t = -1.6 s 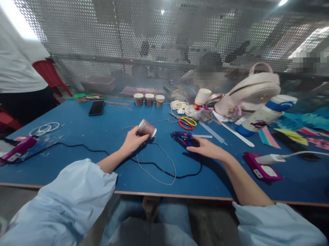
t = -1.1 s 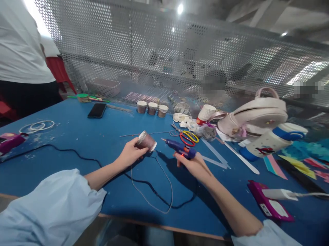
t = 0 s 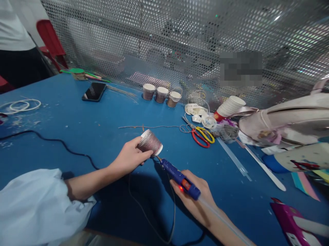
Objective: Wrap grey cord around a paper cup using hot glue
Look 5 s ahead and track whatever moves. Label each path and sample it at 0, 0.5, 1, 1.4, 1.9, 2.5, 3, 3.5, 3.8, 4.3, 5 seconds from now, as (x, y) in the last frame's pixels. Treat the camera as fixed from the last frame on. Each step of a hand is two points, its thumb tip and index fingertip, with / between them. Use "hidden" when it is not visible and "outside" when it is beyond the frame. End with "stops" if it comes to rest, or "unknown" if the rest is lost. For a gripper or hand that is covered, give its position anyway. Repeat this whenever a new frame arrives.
blue hot glue gun: (181, 180) (180, 180) (178, 182) (182, 181) (183, 182) (190, 179) (185, 182) (194, 171) (192, 173) (197, 168) (194, 169)
right hand: (174, 179)/(177, 184) (173, 181)/(176, 184) (174, 186)/(175, 185) (176, 183)/(178, 185) (176, 182)/(180, 187) (180, 179)/(186, 189) (174, 182)/(182, 191) (182, 174)/(192, 192) (181, 174)/(189, 193) (186, 170)/(191, 187) (185, 170)/(190, 187)

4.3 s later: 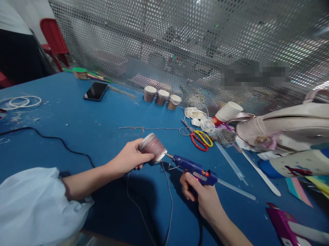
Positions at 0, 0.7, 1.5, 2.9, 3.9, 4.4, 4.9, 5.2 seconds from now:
cord-wrapped paper cup: (154, 148) (154, 148) (152, 147) (155, 155) (156, 157) stops
blue hot glue gun: (196, 171) (194, 172) (192, 156) stops
grey cord: (169, 229) (169, 229) (169, 229) (163, 238) stops
left hand: (155, 156)/(153, 151) (155, 157)/(153, 151) (153, 156)/(150, 150) (156, 167)/(146, 164) (157, 168)/(151, 164) stops
right hand: (185, 172)/(189, 190) (184, 172)/(189, 189) (191, 163)/(192, 160) (164, 170)/(161, 172) (170, 168)/(168, 171) stops

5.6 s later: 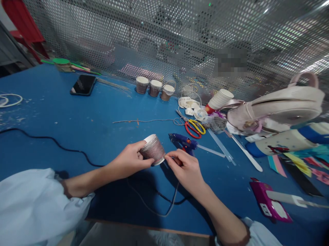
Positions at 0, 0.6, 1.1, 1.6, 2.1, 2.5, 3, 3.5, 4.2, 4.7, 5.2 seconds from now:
cord-wrapped paper cup: (153, 150) (152, 146) (149, 145) (147, 135) (146, 136) (144, 135) (145, 136) (146, 136) stops
blue hot glue gun: (185, 143) (185, 143) (185, 143) (185, 143) (191, 146) (179, 162) (177, 164) (176, 166) (177, 167) (181, 165) (186, 161)
grey cord: (163, 215) (163, 218) (163, 220) (162, 224) stops
left hand: (153, 161)/(149, 156) (153, 152)/(152, 147) (150, 153)/(147, 146) (148, 143)/(144, 138) (148, 144)/(144, 141) (148, 143)/(143, 141) (148, 145)/(142, 142) (148, 145)/(142, 143) (148, 145)/(143, 143) (148, 146)/(143, 142) (148, 146)/(146, 142)
right hand: (168, 156)/(166, 160) (169, 160)/(163, 149) (163, 163)/(159, 163) (189, 165)/(195, 175) (181, 150)/(184, 161) (171, 164)/(179, 171) (170, 167)/(176, 172) (170, 168)/(176, 174) (171, 169)/(176, 174) (173, 167)/(182, 174) (176, 163)/(186, 172)

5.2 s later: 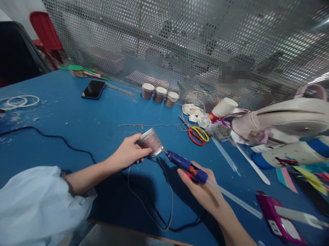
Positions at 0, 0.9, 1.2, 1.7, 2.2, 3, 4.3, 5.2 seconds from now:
cord-wrapped paper cup: (151, 142) (151, 143) (150, 143) (151, 143) (150, 141) (152, 142) (152, 149) (154, 150)
blue hot glue gun: (188, 167) (190, 165) (190, 164) (191, 161) (188, 146) (190, 148) stops
grey cord: (164, 230) (164, 230) (164, 230) (164, 230) (164, 230) (160, 228) (160, 221) (161, 222)
left hand: (152, 150)/(149, 146) (152, 150)/(149, 146) (152, 150)/(148, 146) (152, 150)/(149, 146) (152, 148)/(147, 144) (152, 150)/(146, 146) (154, 157)/(147, 153) (155, 159)/(150, 154)
right hand: (178, 169)/(188, 179) (179, 167)/(186, 176) (183, 167)/(185, 178) (184, 163)/(190, 177) (184, 146)/(183, 149) (156, 157)/(159, 147) (163, 158)/(162, 162) (166, 156)/(165, 160)

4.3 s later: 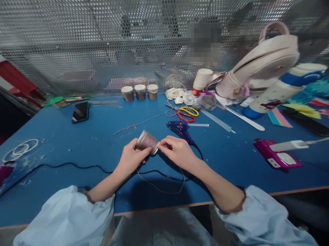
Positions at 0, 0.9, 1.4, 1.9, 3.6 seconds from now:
left hand: (152, 148)/(146, 147) (153, 149)/(148, 147) (153, 150)/(147, 147) (151, 148)/(147, 144) (148, 143)/(146, 140)
right hand: (160, 146)/(160, 149) (162, 143)/(162, 147) (162, 143)/(163, 146) (163, 140)/(164, 145) (166, 145)/(158, 131)

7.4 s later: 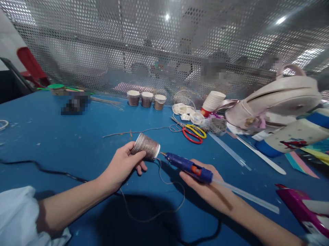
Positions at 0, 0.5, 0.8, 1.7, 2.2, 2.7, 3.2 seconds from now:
blue hot glue gun: (190, 168) (183, 176) (181, 179) (179, 184) (178, 186) (179, 186) (183, 184)
right hand: (181, 172)/(190, 178) (178, 178)/(183, 184) (179, 183)/(179, 184) (180, 186)/(180, 187) (180, 186)/(181, 189) (180, 187)/(181, 189) (181, 187)/(183, 190)

